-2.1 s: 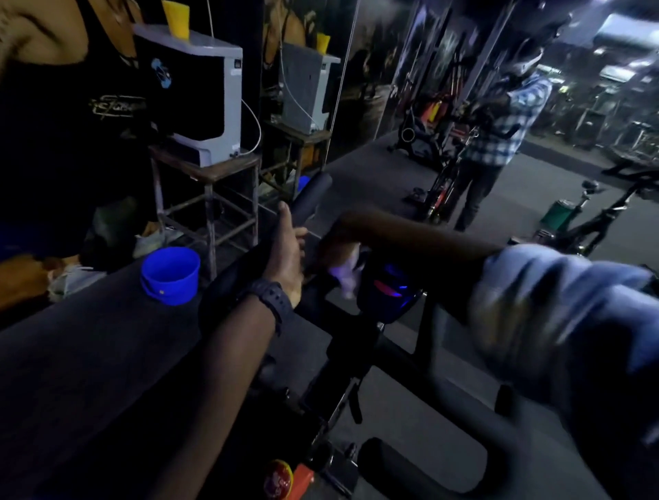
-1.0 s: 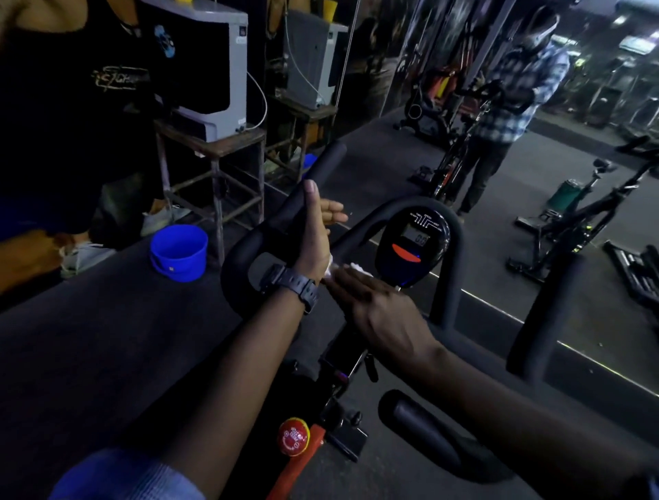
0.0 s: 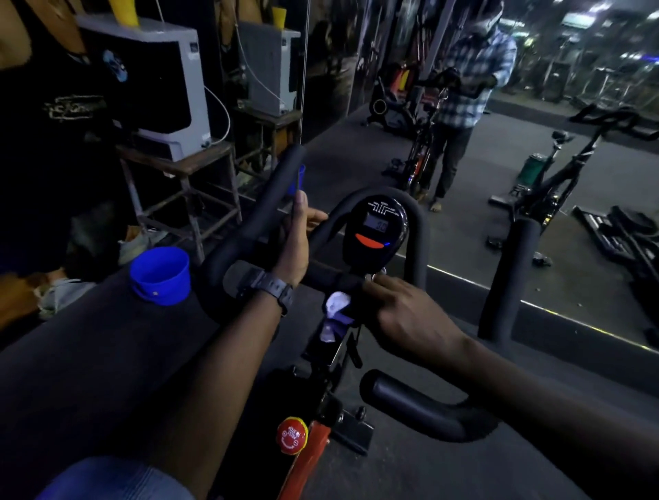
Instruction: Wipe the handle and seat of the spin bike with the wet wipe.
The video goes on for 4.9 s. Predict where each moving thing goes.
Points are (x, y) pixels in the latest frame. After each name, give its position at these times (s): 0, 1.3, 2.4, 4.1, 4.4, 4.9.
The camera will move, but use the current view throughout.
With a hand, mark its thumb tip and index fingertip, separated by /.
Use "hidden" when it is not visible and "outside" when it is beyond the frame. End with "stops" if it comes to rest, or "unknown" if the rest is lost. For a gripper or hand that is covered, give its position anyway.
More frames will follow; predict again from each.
white wet wipe: (336, 312) (368, 181) (346, 197) (270, 250) (254, 220) (256, 227)
left hand: (297, 193)/(331, 220) (314, 200)/(334, 222) (304, 196)/(317, 202) (238, 193)/(271, 209) (202, 185)/(243, 198) (190, 190)/(236, 200)
right hand: (361, 309)/(360, 309) (390, 176)/(363, 190) (354, 175)/(355, 169) (270, 264)/(252, 247) (241, 242)/(227, 230) (240, 248)/(225, 239)

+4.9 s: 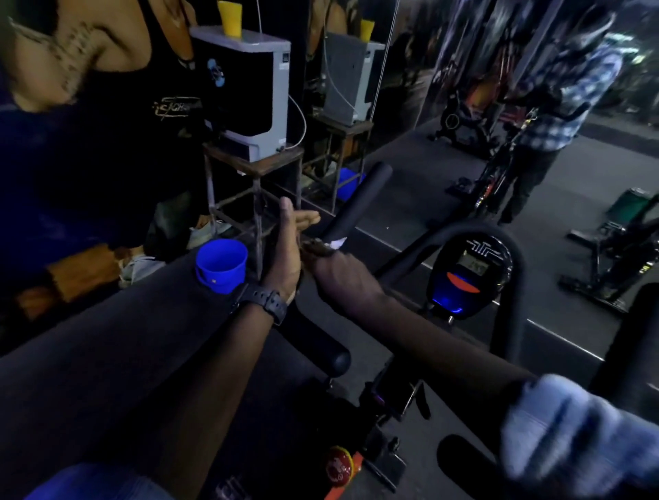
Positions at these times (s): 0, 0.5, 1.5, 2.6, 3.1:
white wet wipe: (336, 245) (322, 261) (292, 293) (301, 340) (323, 370)
left hand: (281, 202)/(320, 216) (244, 216)/(292, 221) (278, 287)/(284, 277) (259, 265)/(281, 283) (247, 261)/(287, 270)
right hand: (318, 266)/(302, 253) (290, 273)/(290, 264) (299, 284)/(285, 279) (291, 353)/(316, 315) (310, 385)/(317, 381)

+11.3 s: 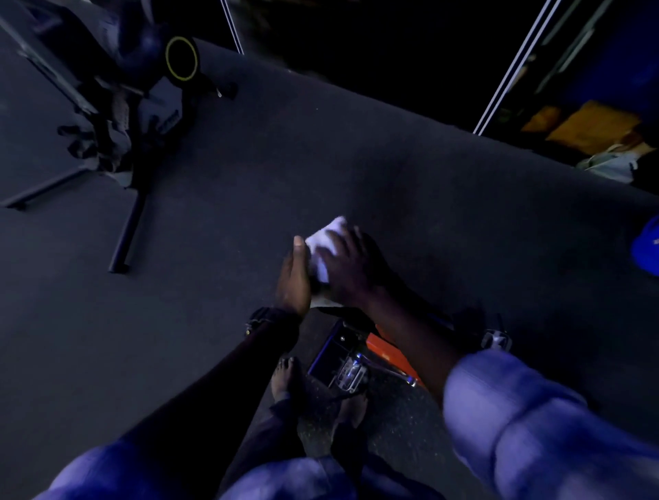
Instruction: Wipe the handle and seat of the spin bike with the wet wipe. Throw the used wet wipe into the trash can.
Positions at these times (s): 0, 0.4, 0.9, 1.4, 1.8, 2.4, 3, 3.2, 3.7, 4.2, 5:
white wet wipe: hidden hidden hidden (446, 352) (128, 308) hidden hidden outside outside outside outside
left hand: (298, 235)/(314, 243) (301, 234)/(319, 244) (333, 218)/(349, 229) (305, 201)/(342, 220) outside unknown

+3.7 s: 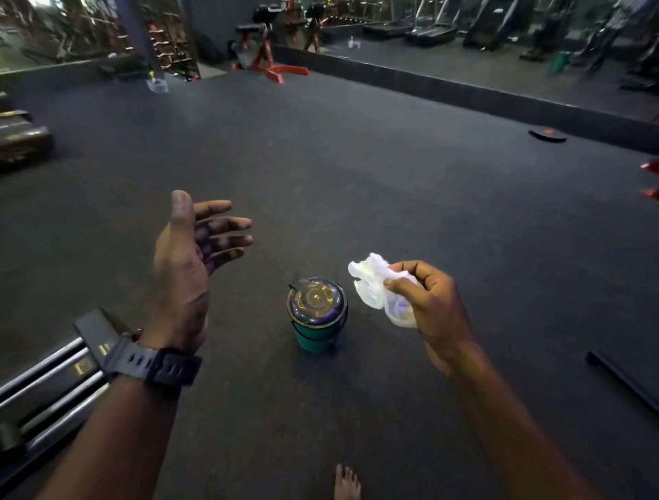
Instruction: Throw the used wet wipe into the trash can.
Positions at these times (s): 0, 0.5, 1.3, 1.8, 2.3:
white wet wipe: (383, 289) (343, 198) (346, 184) (352, 192) (343, 240)
left hand: (177, 194)/(232, 205) (215, 131)/(243, 145) (248, 111)/(267, 126) (262, 109)/(281, 124) (274, 127)/(290, 143)
right hand: (387, 280)/(384, 277) (343, 189)/(344, 188) (346, 178)/(346, 176) (353, 188)/(354, 184) (344, 235)/(340, 236)

